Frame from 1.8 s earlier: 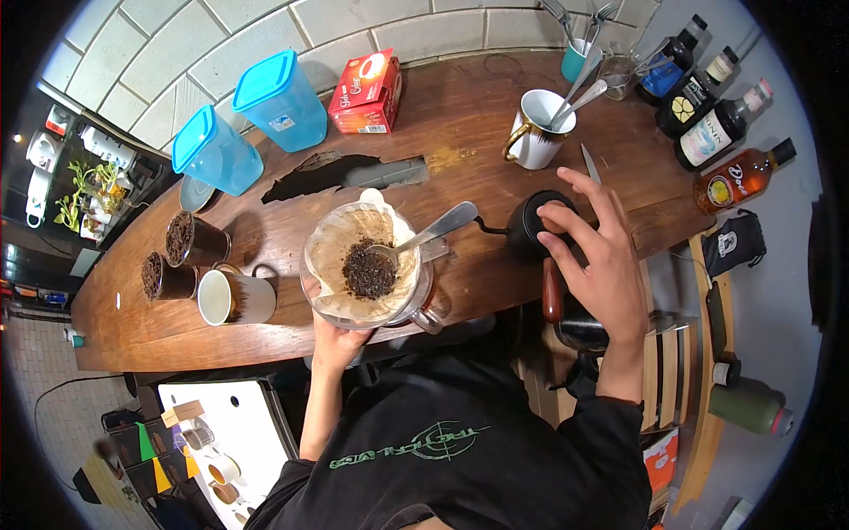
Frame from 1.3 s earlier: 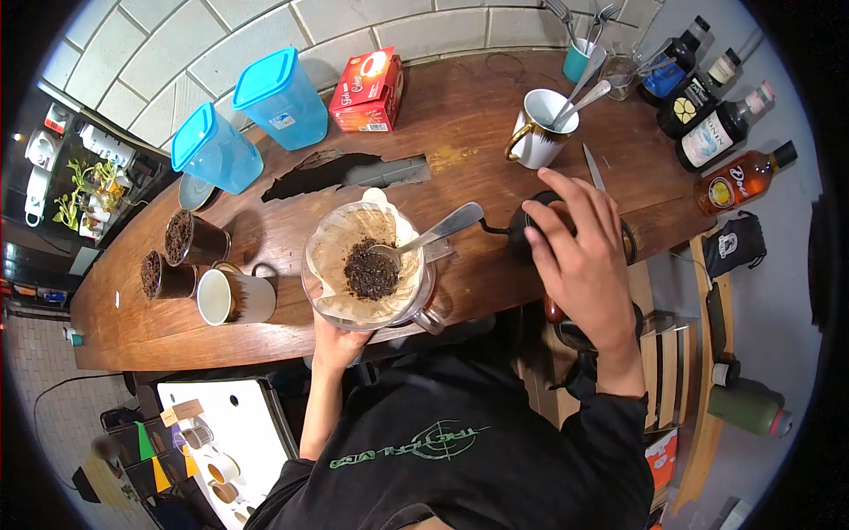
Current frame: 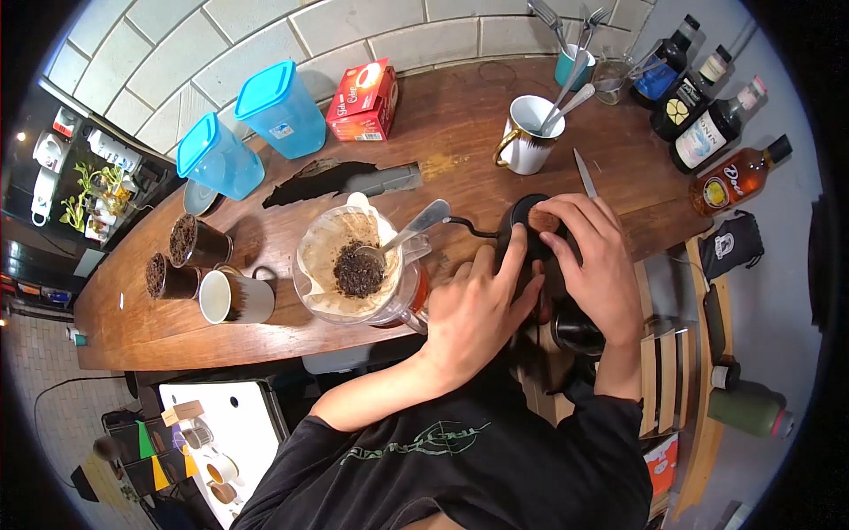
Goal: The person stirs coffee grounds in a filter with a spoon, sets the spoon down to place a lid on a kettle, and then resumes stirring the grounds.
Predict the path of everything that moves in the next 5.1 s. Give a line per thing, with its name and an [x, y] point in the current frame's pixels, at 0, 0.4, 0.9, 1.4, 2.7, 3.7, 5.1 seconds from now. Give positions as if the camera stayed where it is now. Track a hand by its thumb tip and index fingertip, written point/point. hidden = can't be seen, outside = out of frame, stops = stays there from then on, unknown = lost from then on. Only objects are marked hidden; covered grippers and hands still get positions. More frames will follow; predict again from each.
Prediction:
metal spoon: [405, 233] [405, 233] [405, 233] [405, 233] [405, 233] [393, 238] [377, 264]
black kettle lid with wooden knob: [539, 221] [539, 220] [539, 222] [564, 210] [539, 222] hidden hidden
left hand: [532, 282]/[515, 224] [540, 275]/[526, 227] [521, 310]/[516, 283] [525, 321]/[517, 293] [519, 316]/[515, 290] [356, 328]/[283, 266] [385, 319]/[344, 264]
right hand: [553, 233]/[552, 209] [555, 234]/[553, 211] [547, 237]/[548, 202] [571, 232]/[579, 198] [547, 239]/[553, 208] [409, 235]/[407, 204] [366, 254]/[372, 252]

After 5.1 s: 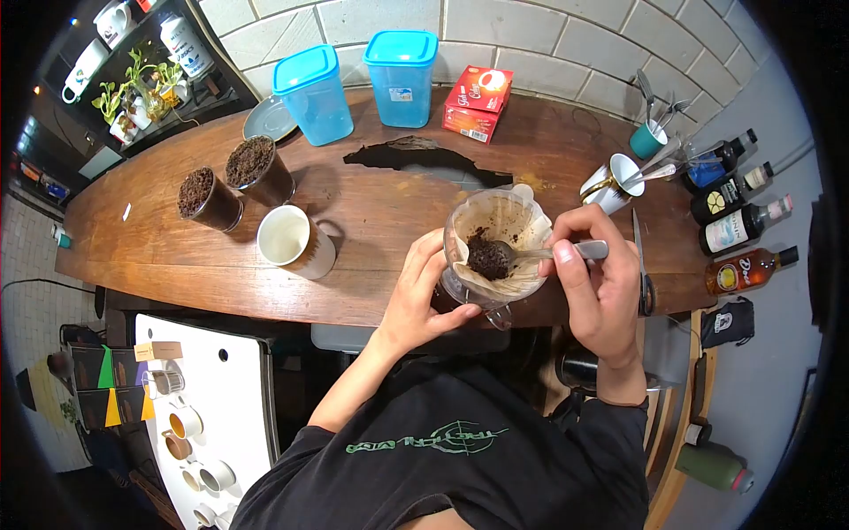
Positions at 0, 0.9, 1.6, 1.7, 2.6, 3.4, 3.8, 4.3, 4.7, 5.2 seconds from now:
metal spoon: [537, 253] [535, 260] [535, 273] [542, 260] [530, 267] [547, 249] [547, 249] [544, 247] [537, 245] [529, 250]
clear coffee dripper with paper filter and grounds: [497, 244] [497, 244] [497, 244] [497, 244] [497, 244] [497, 244] [497, 244] [495, 240] [488, 236] [480, 243]
right hand: [555, 242]/[554, 242] [547, 276]/[558, 265] [553, 287]/[569, 279] [554, 267]/[565, 263] [548, 273]/[560, 268] [599, 280]/[596, 245] [515, 313]/[516, 303] [504, 317]/[496, 315] [502, 312]/[494, 325] [503, 314]/[492, 328]

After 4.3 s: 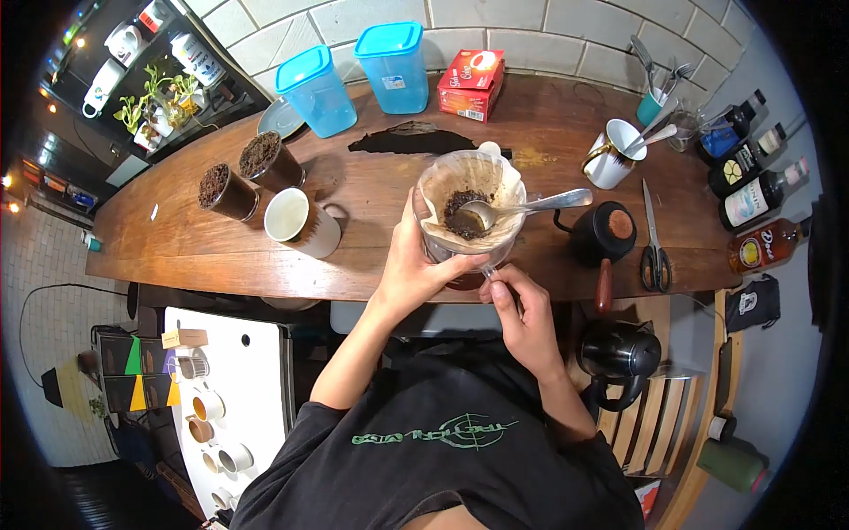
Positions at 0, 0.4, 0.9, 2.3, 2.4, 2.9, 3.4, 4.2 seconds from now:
metal spoon: [523, 207] [521, 207] [511, 212] [489, 188] [487, 185] [480, 185] [467, 189] [472, 194]
clear coffee dripper with paper filter and grounds: [471, 201] [469, 201] [460, 207] [434, 185] [432, 182] stops
left hand: [486, 259]/[445, 180] [478, 253]/[452, 193] [474, 259]/[445, 202] [447, 236]/[426, 176] [446, 236]/[426, 175] [445, 248]/[398, 167] [447, 260]/[411, 181] [445, 258]/[407, 179]
right hand: [495, 284]/[489, 284] [493, 280]/[488, 294] [493, 281]/[486, 298] [475, 251]/[468, 275] [470, 249]/[463, 273] [517, 231]/[522, 207] [479, 171]/[478, 172] [484, 174]/[478, 180]

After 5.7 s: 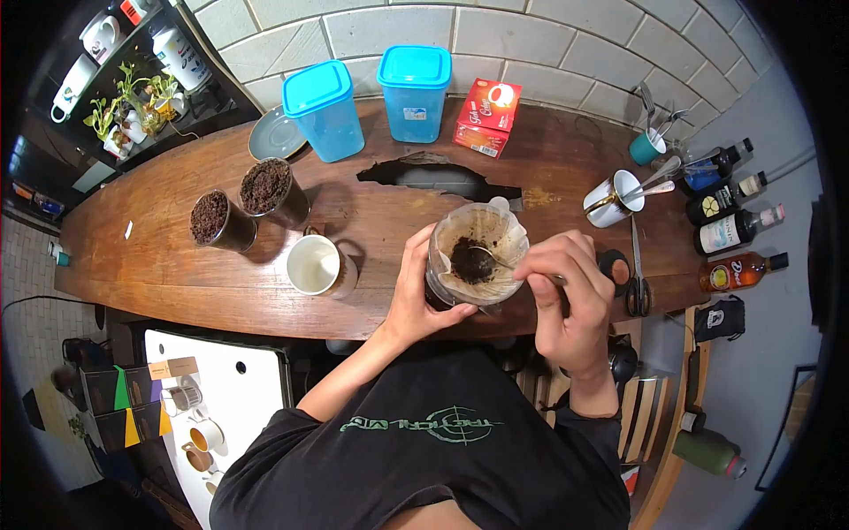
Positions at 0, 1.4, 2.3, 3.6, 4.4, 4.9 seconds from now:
right hand: [530, 268]/[531, 269] [526, 278]/[527, 277] [535, 286]/[534, 284] [535, 299]/[539, 293] [527, 293]/[531, 289] [537, 294]/[537, 292]

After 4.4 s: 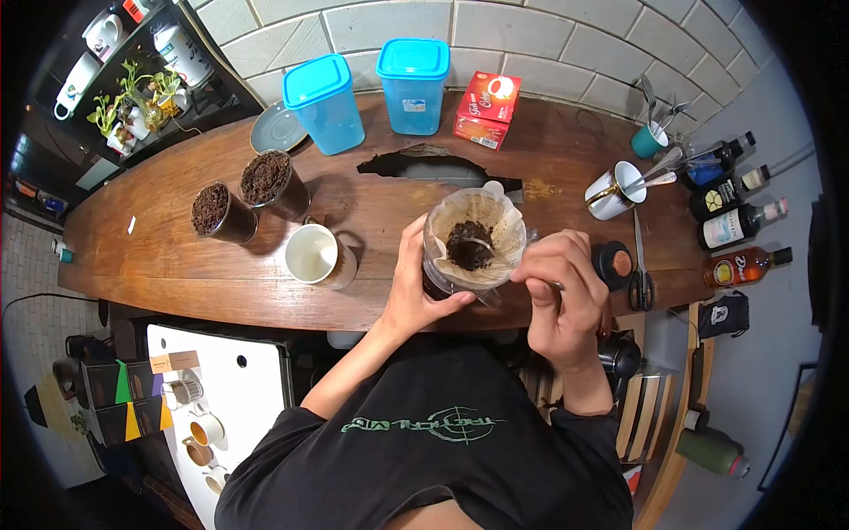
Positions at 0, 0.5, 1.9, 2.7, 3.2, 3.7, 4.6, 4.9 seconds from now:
metal spoon: [505, 261] [509, 266] [523, 245] [530, 251] [521, 272] [529, 261] [536, 270] [536, 269]
right hand: [522, 277]/[526, 273] [532, 278]/[533, 276] [554, 234]/[545, 241] [559, 271]/[552, 265] [543, 293]/[539, 292] [568, 257]/[558, 261] [550, 293]/[549, 287] [567, 292]/[557, 279]

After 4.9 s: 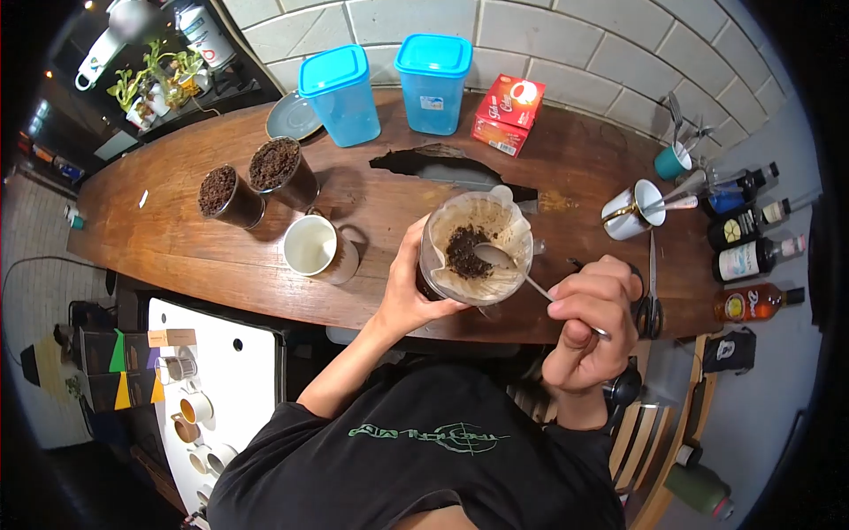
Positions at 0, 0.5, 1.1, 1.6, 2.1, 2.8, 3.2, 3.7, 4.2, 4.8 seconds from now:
metal spoon: [535, 285] [513, 272] [530, 268] [510, 246] [506, 248] [496, 260] [488, 251] [473, 243] [466, 251] [477, 237]
right hand: [566, 314]/[557, 298] [514, 298]/[537, 283] [524, 282]/[552, 264] [523, 271]/[533, 258] [526, 283]/[523, 260] [524, 295]/[510, 275] [509, 282]/[505, 263] [492, 244]/[501, 239] [473, 250]/[482, 238] [460, 216]/[489, 203]

